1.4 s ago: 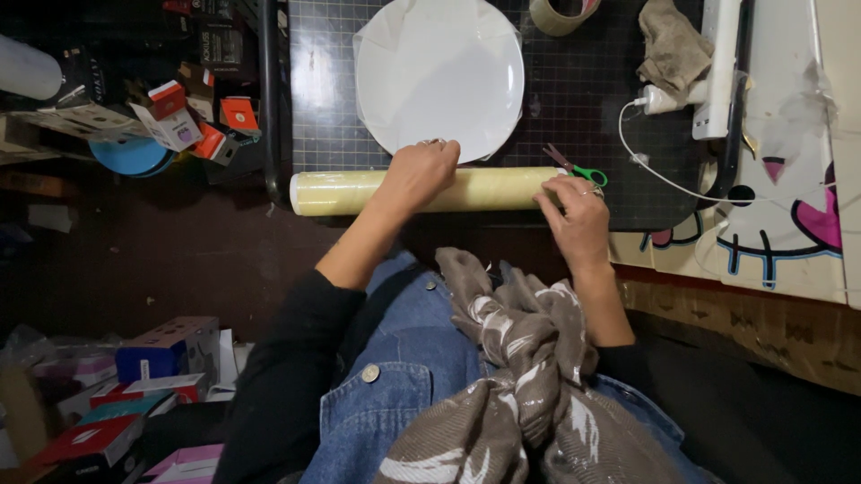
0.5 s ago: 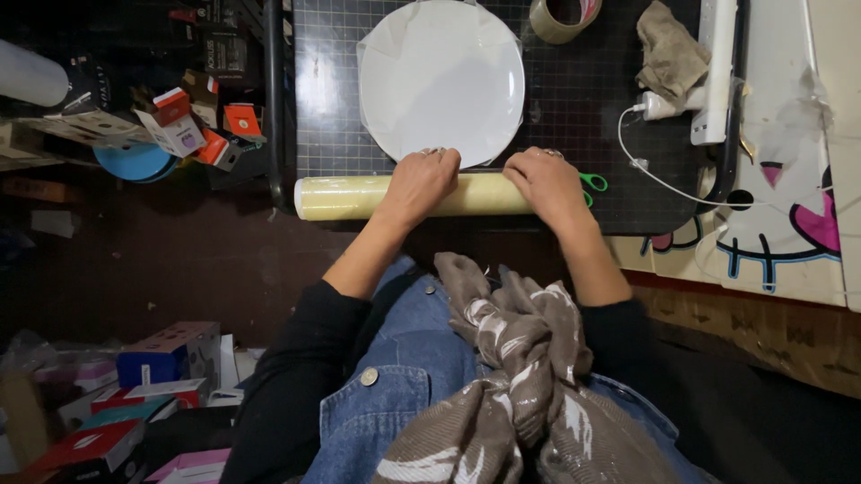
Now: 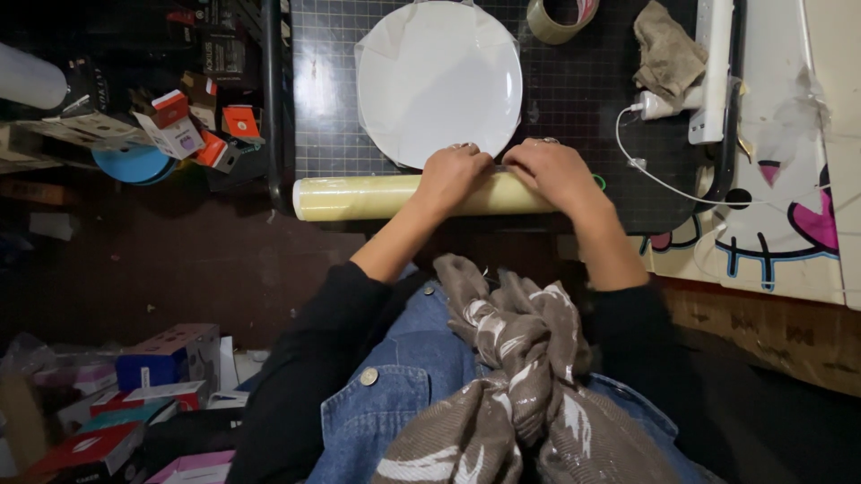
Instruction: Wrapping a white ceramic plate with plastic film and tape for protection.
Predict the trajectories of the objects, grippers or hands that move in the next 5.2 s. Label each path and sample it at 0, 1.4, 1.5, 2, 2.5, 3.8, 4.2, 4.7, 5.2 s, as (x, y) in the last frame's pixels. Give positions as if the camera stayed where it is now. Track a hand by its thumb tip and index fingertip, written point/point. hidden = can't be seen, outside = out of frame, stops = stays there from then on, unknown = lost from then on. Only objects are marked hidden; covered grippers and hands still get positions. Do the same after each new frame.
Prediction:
left hand: (486, 170)/(485, 164) (488, 167)/(481, 167) (487, 165)/(482, 166) (486, 163)/(481, 166) (464, 164)/(453, 169) (412, 171)/(398, 172) (396, 164)/(382, 168) (368, 176)/(354, 172) (357, 171)/(345, 165)
right hand: (511, 168)/(511, 163) (552, 170)/(553, 162) (567, 163)/(567, 156) (495, 174)/(492, 151) (498, 172)/(496, 163) stops

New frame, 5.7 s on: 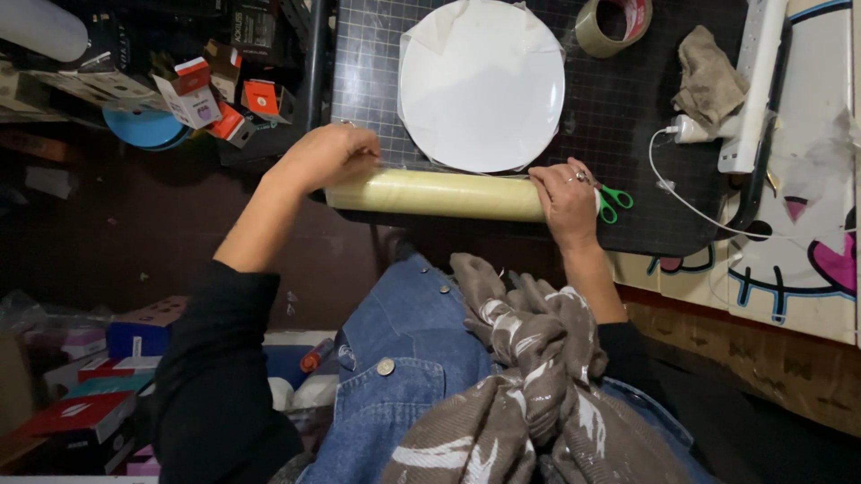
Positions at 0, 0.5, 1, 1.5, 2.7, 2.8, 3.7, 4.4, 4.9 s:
yellowish roll of plastic film: (461, 195) (462, 195) (461, 190) (462, 192) (464, 200) (464, 203) (465, 214) stops
left hand: (374, 164)/(375, 156) (360, 163)/(365, 158) (364, 160)/(364, 156) (361, 159)/(361, 158) (357, 166)/(361, 167) (355, 171)/(358, 173) (360, 186)/(365, 189) (357, 188)/(362, 187) (354, 181)/(359, 181)
right hand: (531, 176)/(531, 170) (532, 177)/(532, 170) (560, 177)/(562, 173) (601, 201)/(615, 178) (584, 182)/(579, 180) (586, 184)/(581, 184) (598, 202)/(595, 200) (597, 198)/(595, 189) (572, 232)/(567, 192)

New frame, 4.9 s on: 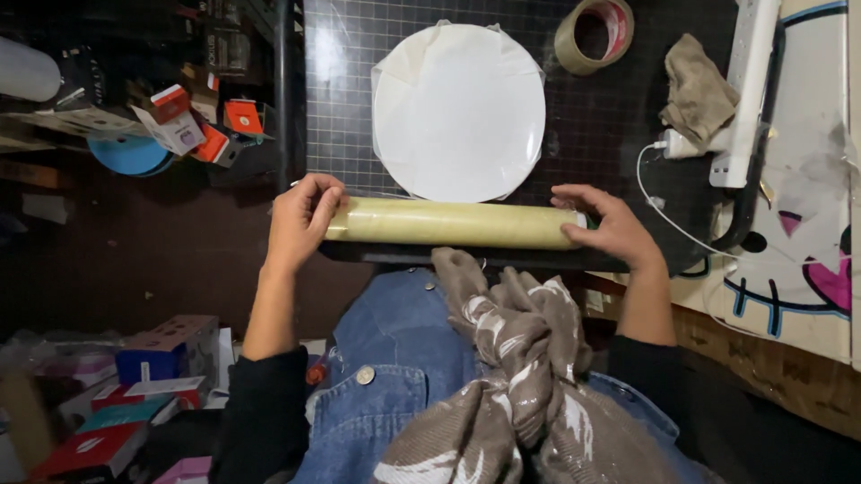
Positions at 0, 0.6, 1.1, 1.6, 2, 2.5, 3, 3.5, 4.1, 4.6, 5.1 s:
yellowish roll of plastic film: (449, 223) (445, 217) (447, 215) (445, 206) (447, 200) (446, 202) (445, 204) (445, 205) (446, 204) (448, 204) (457, 206)
left hand: (338, 191)/(343, 191) (339, 188)/(342, 181) (359, 196)/(359, 177) (365, 175)/(361, 174) (380, 181)/(375, 175) (382, 178)/(377, 175) (387, 172)/(381, 169) (406, 185)/(399, 182) (397, 193)/(393, 193) (400, 199)/(395, 198) (416, 181)/(413, 179)
right hand: (562, 232)/(556, 192) (556, 204)/(552, 199) (562, 191)/(548, 191) (543, 196)/(546, 188) (539, 178)/(536, 174) (530, 175)/(528, 175) (532, 176)/(530, 175) (533, 176)/(531, 178) (542, 188)/(540, 188) (558, 196)/(556, 191) (597, 180)/(600, 177)

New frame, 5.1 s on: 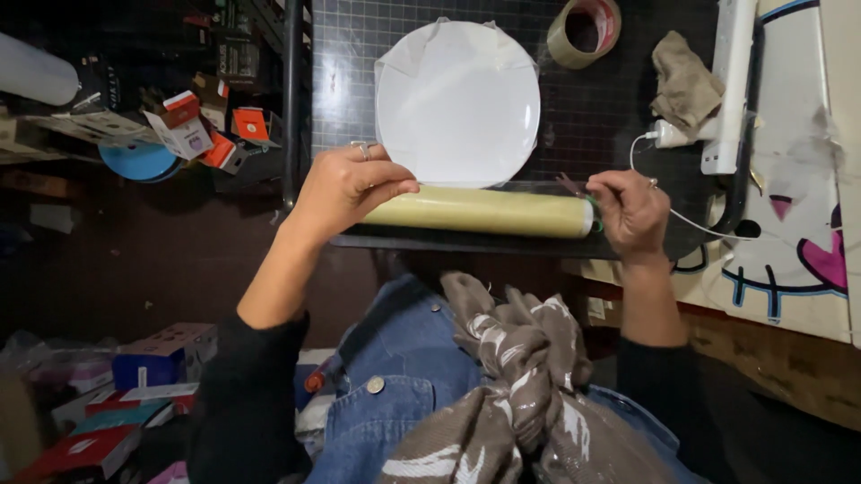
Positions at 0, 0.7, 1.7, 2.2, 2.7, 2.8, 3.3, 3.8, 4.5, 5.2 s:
yellowish roll of plastic film: (455, 210) (473, 214) (505, 218) (510, 208) (506, 223) (504, 225) (505, 235) stops
white ceramic plate: (457, 105) (457, 105) (457, 105) (457, 105) (457, 105) (457, 105) (457, 105) (457, 105) (497, 97) (492, 115)
left hand: (414, 183)/(411, 182) (432, 137)/(425, 127) outside outside (435, 7)/outside (432, 9)/(413, 3) (437, 7)/(416, 2) (409, 9)/outside (533, 49)/(531, 45) (524, 59)/(522, 60)
right hand: (590, 183)/(593, 180) (643, 142)/(655, 142) (811, 17)/(797, 18) outside outside outside (589, 4)/(603, 9) (588, 12)/(590, 6) (589, 11)/(601, 5) (549, 65)/(548, 63)

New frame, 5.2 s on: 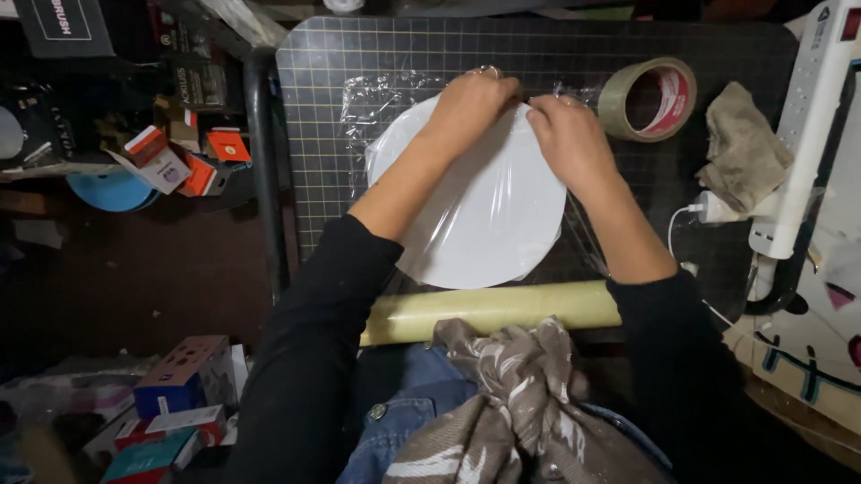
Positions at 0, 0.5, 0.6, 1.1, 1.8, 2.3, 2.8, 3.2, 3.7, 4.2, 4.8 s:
left hand: (508, 100)/(506, 99) (508, 97)/(509, 95) (511, 99)/(513, 96) (401, 58)/(396, 43) (406, 105)/(418, 137) (413, 112)/(379, 155) (492, 94)/(497, 82) (426, 98)/(436, 115) (390, 127)/(397, 139) (381, 100)/(383, 132) (365, 111)/(381, 155)
right hand: (535, 115)/(536, 105) (545, 115)/(530, 121) (541, 120)/(528, 122) (546, 117)/(527, 122) (539, 115)/(528, 120) (542, 112)/(528, 118) (550, 115)/(531, 120) (539, 108)/(528, 114) (539, 107)/(528, 113) (563, 93)/(540, 99) (562, 111)/(545, 114)

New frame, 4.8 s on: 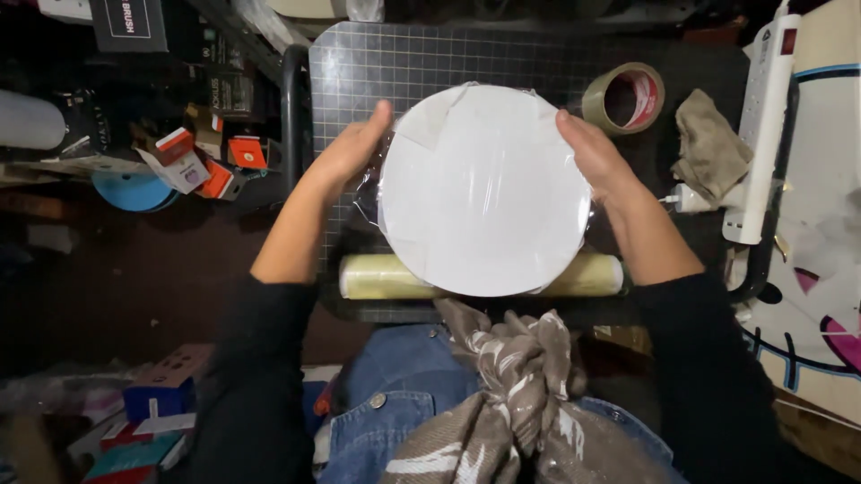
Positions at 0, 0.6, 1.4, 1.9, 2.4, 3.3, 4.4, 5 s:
yellowish roll of plastic film: (480, 276) (480, 276) (458, 191) (462, 131) (464, 105) (470, 124) (490, 82) (479, 76)
white ceramic plate: (484, 190) (487, 172) (472, 177) (468, 203) (460, 207) (460, 220) (463, 190) (461, 185)
left hand: (389, 107)/(399, 152) (424, 314)/(437, 319) (443, 268)/(448, 257) (391, 265)/(395, 243) (395, 210)/(403, 182) (426, 140)/(431, 89) (435, 107)/(407, 57) (440, 108)/(439, 88)
right hand: (560, 114)/(545, 119) (575, 107)/(560, 105) (557, 102)/(541, 96) (541, 127)/(530, 122) (525, 142)/(514, 142) (524, 165)/(514, 163) (528, 133)/(516, 130) (531, 132)/(531, 145)

